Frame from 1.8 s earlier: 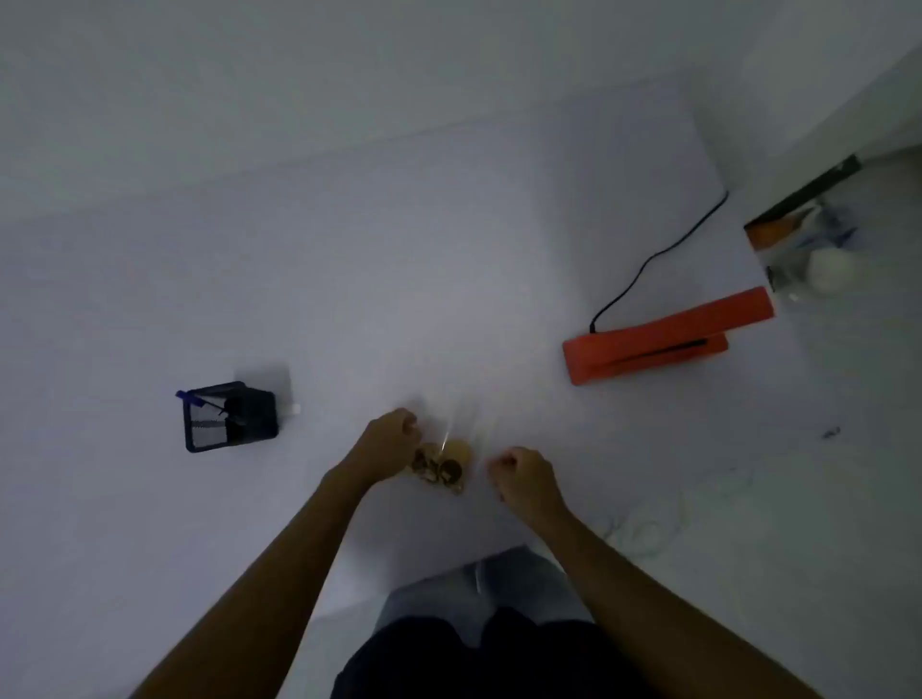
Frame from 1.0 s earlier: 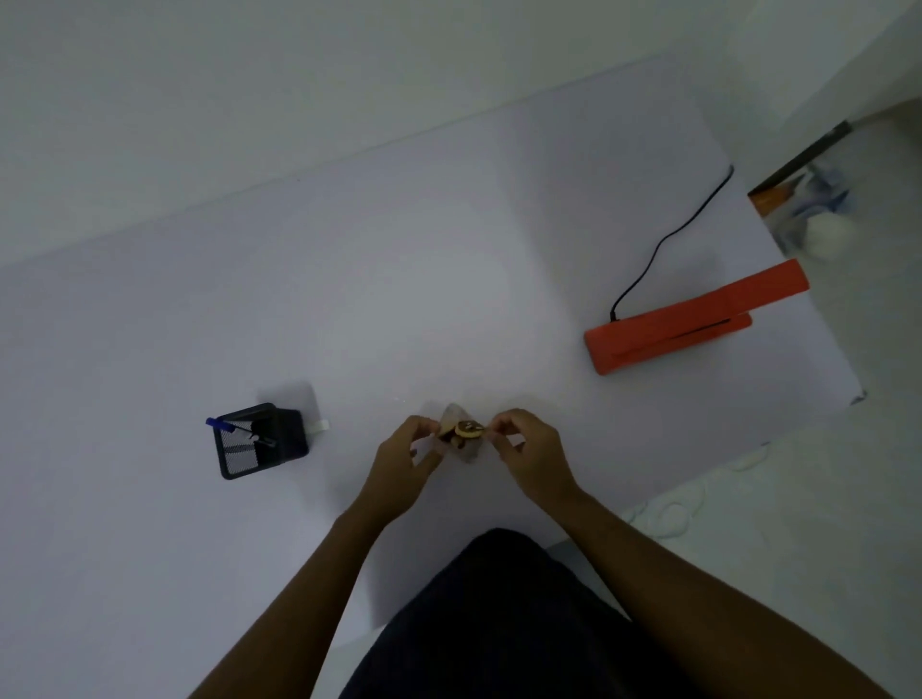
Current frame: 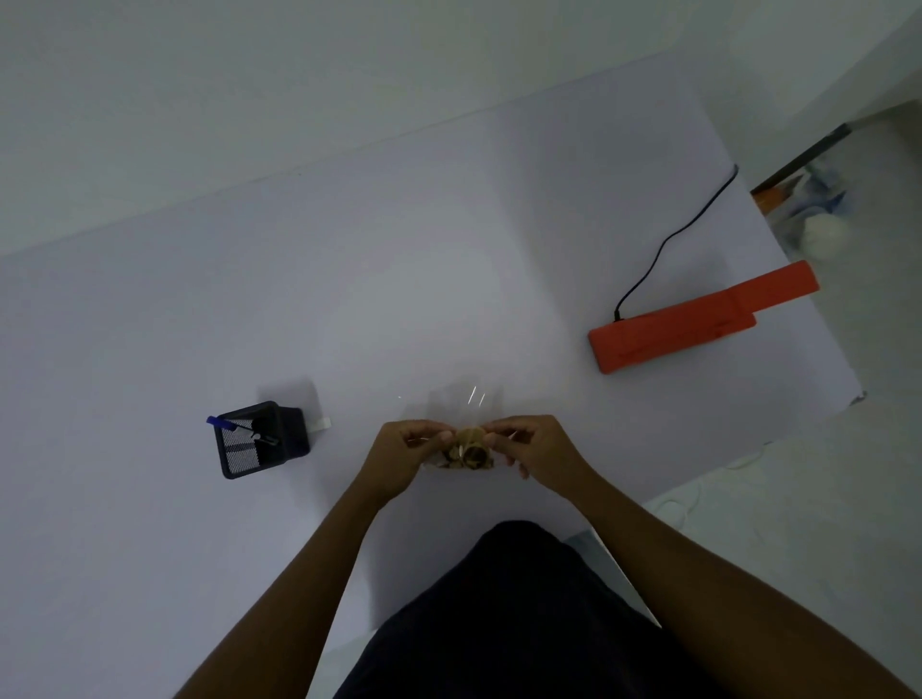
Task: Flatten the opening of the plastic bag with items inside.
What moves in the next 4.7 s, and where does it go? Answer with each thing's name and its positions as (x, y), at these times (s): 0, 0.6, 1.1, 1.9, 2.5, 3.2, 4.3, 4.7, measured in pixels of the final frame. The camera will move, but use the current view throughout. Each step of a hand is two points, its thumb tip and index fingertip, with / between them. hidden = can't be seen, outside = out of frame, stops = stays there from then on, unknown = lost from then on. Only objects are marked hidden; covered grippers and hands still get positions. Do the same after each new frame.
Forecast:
clear plastic bag of small brown items: (467, 437) (465, 446) (473, 447) (475, 447) (482, 433) (484, 433) (484, 437) (487, 441)
left hand: (448, 436)/(454, 430) (443, 444)/(449, 438) (449, 436)/(449, 439) (440, 441)/(443, 437) (518, 480)/(495, 438) (527, 493)/(499, 440) (532, 512)/(504, 441) (536, 512)/(506, 442)
right hand: (488, 439)/(484, 428) (492, 444)/(490, 444) (503, 439)/(500, 443) (496, 442)/(509, 467) (523, 397)/(510, 417) (525, 360)/(501, 369) (524, 398)/(500, 406) (538, 404)/(534, 395)

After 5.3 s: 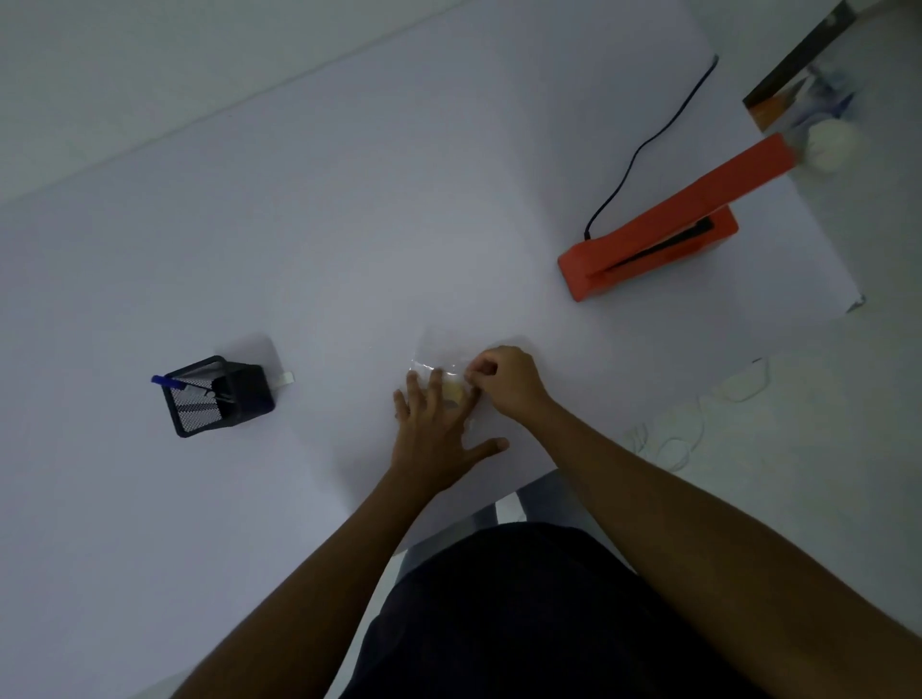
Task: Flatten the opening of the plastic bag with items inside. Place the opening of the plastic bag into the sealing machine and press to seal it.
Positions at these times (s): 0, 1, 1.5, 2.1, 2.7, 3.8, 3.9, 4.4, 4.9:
clear plastic bag of small brown items: (452, 380) (599, 344) (664, 310) (666, 290) (662, 287) stops
left hand: (504, 442)/(470, 380) (569, 321)/(573, 337) (650, 291)/(659, 296) (634, 278)/(639, 280) (630, 272)/(631, 276) (626, 269)/(624, 278) stops
right hand: (471, 375)/(473, 375) (632, 325)/(622, 328) (700, 284)/(690, 287) (687, 268)/(681, 277) (685, 252)/(678, 275) (675, 258)/(668, 275) (677, 257)/(670, 273) (676, 250)/(671, 275) (675, 250)/(669, 276)

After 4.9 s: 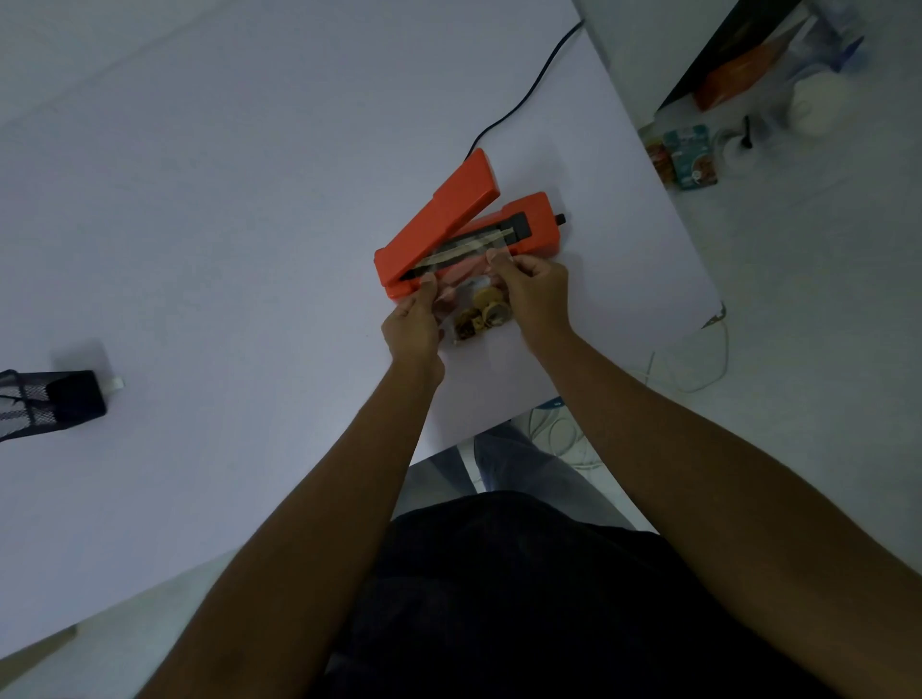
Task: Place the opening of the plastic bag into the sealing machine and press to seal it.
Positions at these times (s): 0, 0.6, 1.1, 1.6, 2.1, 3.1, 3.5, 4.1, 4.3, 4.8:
right hand: (495, 259)/(497, 286) (494, 257)/(495, 280) (494, 256)/(494, 280) (494, 256)/(495, 281) (494, 254)/(493, 280) (501, 252)/(498, 278) (541, 205)/(536, 235) (474, 170)/(491, 165) (498, 170)/(505, 164) (538, 191)/(547, 200)

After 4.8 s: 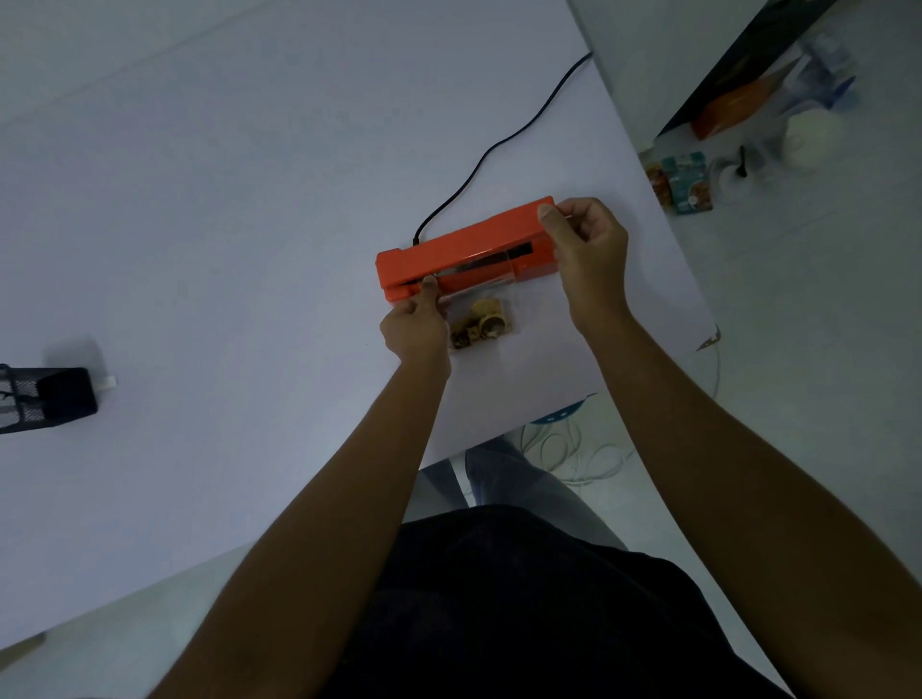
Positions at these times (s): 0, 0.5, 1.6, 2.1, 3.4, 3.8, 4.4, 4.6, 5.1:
clear plastic bag of small brown items: (475, 303) (475, 305) (475, 305) (475, 304) (473, 303) (470, 290) (487, 275) (490, 290) (343, 373)
left hand: (429, 281)/(437, 297) (430, 284)/(436, 302) (429, 285)/(434, 303) (429, 285)/(435, 303) (427, 284)/(437, 300) (424, 267)/(427, 268) (476, 269)/(480, 267) (457, 280)/(465, 270) (299, 340)/(316, 341)
right hand: (543, 211)/(552, 220) (546, 227)/(551, 238) (541, 223)/(546, 229) (541, 225)/(547, 232) (538, 248)/(538, 238) (534, 267)/(533, 250) (540, 265)/(537, 250) (545, 282)/(537, 271) (397, 363)/(385, 347)

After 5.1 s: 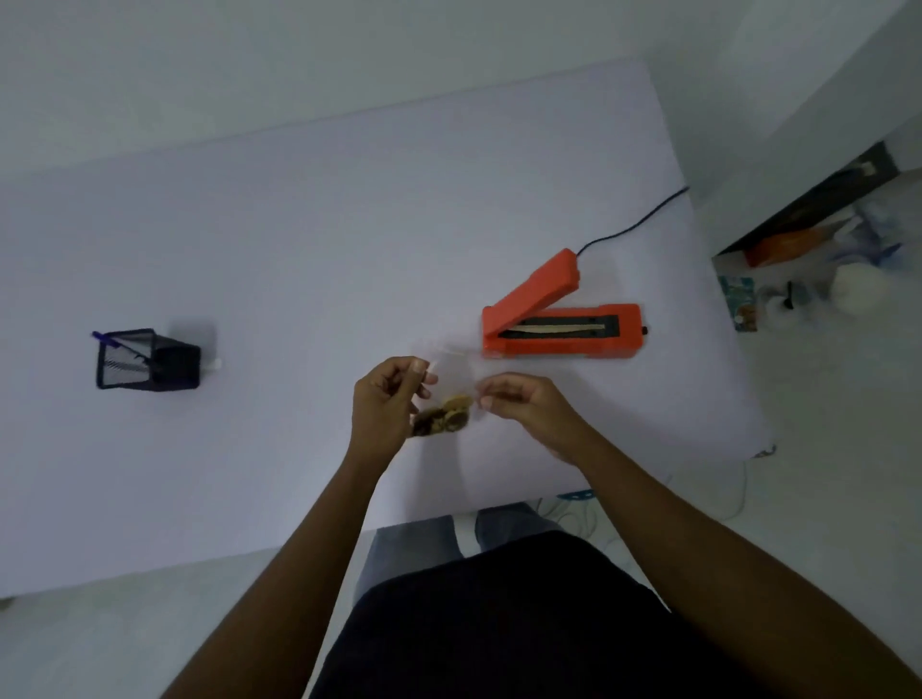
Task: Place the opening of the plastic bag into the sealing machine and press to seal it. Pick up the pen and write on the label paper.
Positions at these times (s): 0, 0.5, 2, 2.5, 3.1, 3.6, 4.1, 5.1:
clear plastic bag of small brown items: (444, 402) (330, 370) (350, 367) stops
black mesh pen holder: (147, 362) (147, 362) (147, 362) (139, 364) (97, 340) (85, 339) stops
blue marker pen: (121, 346) (121, 346) (121, 346) (109, 341) (141, 339) (128, 346) (142, 355) (178, 363)
small blue pen cap: hidden hidden hidden hidden (156, 301) (98, 367) (109, 380) (126, 399)
left hand: (416, 366)/(428, 369) (293, 341)/(303, 347) (68, 359)/(73, 359) (96, 370)/(99, 385) (55, 354)/(67, 365) (63, 370)/(87, 381) (85, 375)/(69, 415) (115, 402)/(122, 401)
right hand: (486, 405)/(478, 388) (364, 355)/(363, 361) (119, 344)/(127, 344) (115, 350)/(122, 359) (144, 324)/(147, 303) (122, 317)/(92, 365) (161, 349)/(135, 366) (171, 341)/(151, 375)

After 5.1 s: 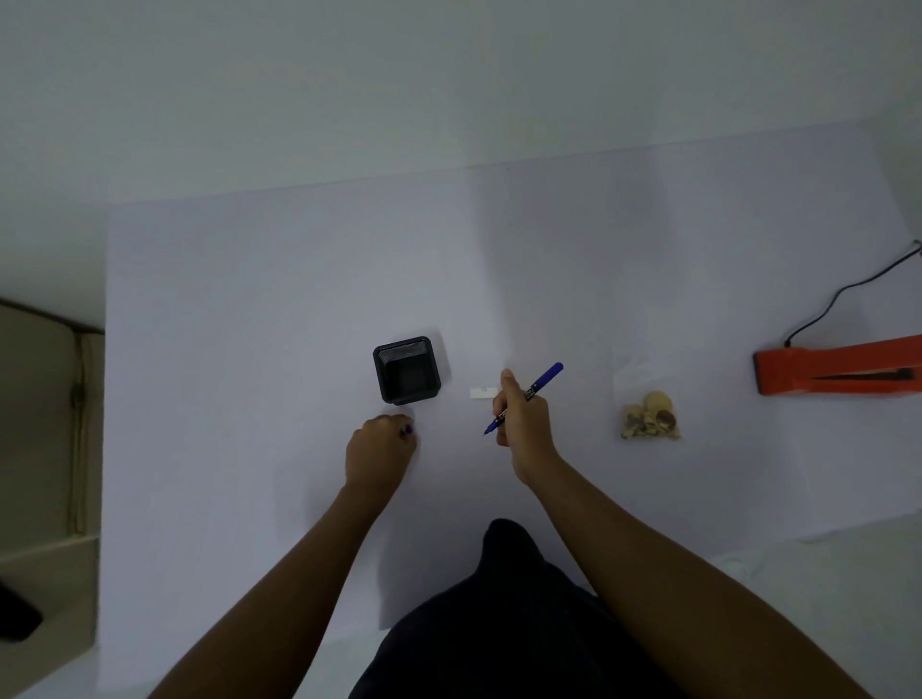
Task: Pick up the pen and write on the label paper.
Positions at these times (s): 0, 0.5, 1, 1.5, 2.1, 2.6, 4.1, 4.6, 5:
blue marker pen: (524, 398) (567, 399) (559, 389) (536, 394) (493, 423) (526, 418) stops
left hand: (408, 433)/(407, 432) (477, 406)/(476, 389) (462, 413)/(464, 405) (465, 418)/(465, 412) (478, 427)/(477, 418) (487, 414)/(481, 419) (480, 419)/(480, 412) stops
right hand: (507, 374)/(502, 410) (560, 367)/(524, 396) (550, 361)/(520, 388) (513, 375)/(505, 383) (509, 404)/(498, 398) (513, 391)/(493, 416) (499, 404)/(503, 430) (502, 403)/(507, 429) (504, 399)/(510, 425)

